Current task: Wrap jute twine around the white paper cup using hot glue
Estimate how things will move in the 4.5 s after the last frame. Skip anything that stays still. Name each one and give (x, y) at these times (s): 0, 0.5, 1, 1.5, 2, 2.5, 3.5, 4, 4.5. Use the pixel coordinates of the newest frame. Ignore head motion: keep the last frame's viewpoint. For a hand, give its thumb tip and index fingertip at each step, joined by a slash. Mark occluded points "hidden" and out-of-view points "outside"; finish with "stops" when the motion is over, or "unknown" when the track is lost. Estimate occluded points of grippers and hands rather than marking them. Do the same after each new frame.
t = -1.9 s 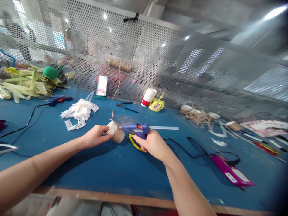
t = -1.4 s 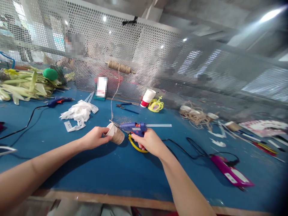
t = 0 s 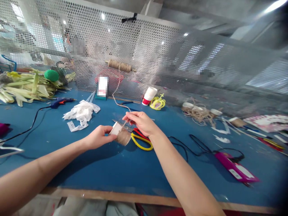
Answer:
twine-wrapped white paper cup: (121, 134) (123, 137) (124, 136) (122, 132) (119, 130) (121, 134) (120, 143) (119, 133) (118, 132)
left hand: (117, 136)/(117, 138) (118, 138)/(118, 140) (118, 139)/(120, 140) (118, 135)/(119, 135) (117, 131)/(118, 130) (118, 135)/(117, 137) (118, 142)/(117, 144) (117, 136)/(118, 136) (118, 135)/(118, 136)
right hand: (125, 114)/(123, 119) (127, 117)/(125, 121) (124, 120)/(123, 125) (126, 118)/(124, 125) (120, 138)/(120, 125) (121, 125)/(119, 125) (121, 124)/(120, 123) (142, 124)/(142, 124) (138, 130)/(138, 133)

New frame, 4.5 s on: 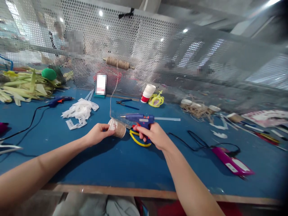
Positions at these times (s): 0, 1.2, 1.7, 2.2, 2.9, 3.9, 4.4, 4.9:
blue hot glue gun: (141, 120) (134, 130) (135, 129) (137, 126) (137, 127) (137, 128) stops
right hand: (137, 127)/(137, 130) (133, 136)/(131, 137) (134, 134)/(133, 137) (135, 130)/(138, 136) (135, 133)/(140, 140) (134, 135)/(137, 141) stops

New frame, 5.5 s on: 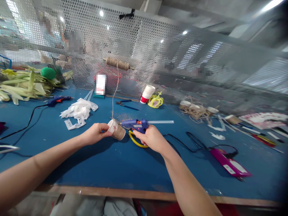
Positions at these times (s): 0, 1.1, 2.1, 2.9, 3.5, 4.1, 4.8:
twine-wrapped white paper cup: (117, 130) (119, 131) (120, 133) (123, 133) (123, 133) (117, 127) (115, 132)
blue hot glue gun: (136, 125) (137, 117) stops
jute twine strand: (113, 97) (116, 97) (131, 97) (129, 98) (121, 98) (114, 96) (114, 96)
left hand: (113, 133)/(108, 136) (114, 135)/(114, 137) (115, 134)/(114, 137) (116, 138)/(117, 140) (116, 136)/(117, 138) (115, 133)/(117, 128) (114, 130)/(115, 131)
right hand: (133, 131)/(139, 137) (119, 110)/(116, 119) (131, 112)/(130, 115) (127, 117)/(126, 120) (122, 121)/(123, 124) (116, 134)/(116, 122) (126, 118)/(126, 116)

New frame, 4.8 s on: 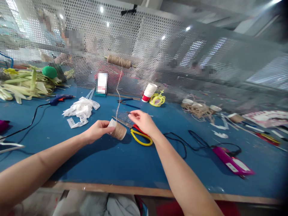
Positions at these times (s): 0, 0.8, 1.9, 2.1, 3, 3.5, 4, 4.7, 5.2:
blue hot glue gun: (140, 115) (140, 115) (140, 115) (140, 115) (138, 115) (139, 113) (138, 117) (133, 126) (132, 128)
left hand: (117, 129)/(117, 129) (118, 127)/(119, 126) (116, 126)/(117, 128) (115, 126)/(116, 128) (115, 135)/(118, 131) (113, 136)/(117, 133) (111, 131)/(115, 128) (112, 131)/(116, 126) (112, 130)/(114, 123)
right hand: (128, 117)/(129, 114) (121, 130)/(119, 121) (118, 138)/(117, 125) (118, 138)/(117, 125) (140, 118)/(142, 120) (141, 118)/(141, 119) (133, 125)/(135, 128) (130, 132)/(132, 139) (129, 134)/(130, 139)

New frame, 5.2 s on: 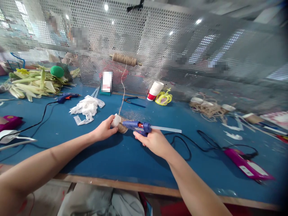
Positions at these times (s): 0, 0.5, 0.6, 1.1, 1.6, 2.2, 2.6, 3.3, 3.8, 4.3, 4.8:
right hand: (135, 132)/(136, 138) (136, 132)/(138, 138) (136, 131)/(139, 138) (137, 130)/(139, 138) (137, 130)/(140, 137) (137, 131)/(141, 138) (137, 132)/(140, 141) (137, 129)/(141, 135) (137, 129)/(141, 136) (136, 133)/(141, 141) (137, 129)/(141, 136)

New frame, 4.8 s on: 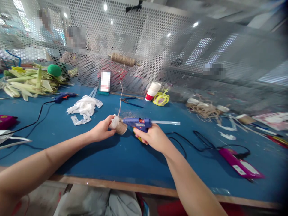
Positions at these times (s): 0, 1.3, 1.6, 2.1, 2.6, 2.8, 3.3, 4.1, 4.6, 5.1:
twine-wrapped white paper cup: (119, 125) (119, 125) (121, 127) (123, 129) (125, 130) (125, 130) (125, 130) (118, 130) (117, 132) (121, 132)
blue hot glue gun: (139, 123) (142, 111) stops
jute twine strand: (122, 91) (124, 92) (129, 93) (131, 94) (130, 94) (129, 94) (129, 93) (123, 93) stops
left hand: (115, 131)/(118, 119) (115, 133)/(118, 131) (119, 133)/(120, 132) (120, 136)/(121, 135) (121, 136)/(124, 135) (121, 136)/(124, 135) (121, 136)/(125, 134) (122, 130)/(122, 129) (119, 128)/(120, 128) (121, 133)/(123, 132)
right hand: (135, 129)/(138, 136) (118, 110)/(118, 114) (126, 115)/(126, 116) (128, 115)/(129, 117) (127, 116)/(128, 118) (127, 116)/(128, 118) (125, 117)/(127, 120) (121, 122)/(121, 125) (121, 120)/(120, 125) (120, 92)/(120, 98)

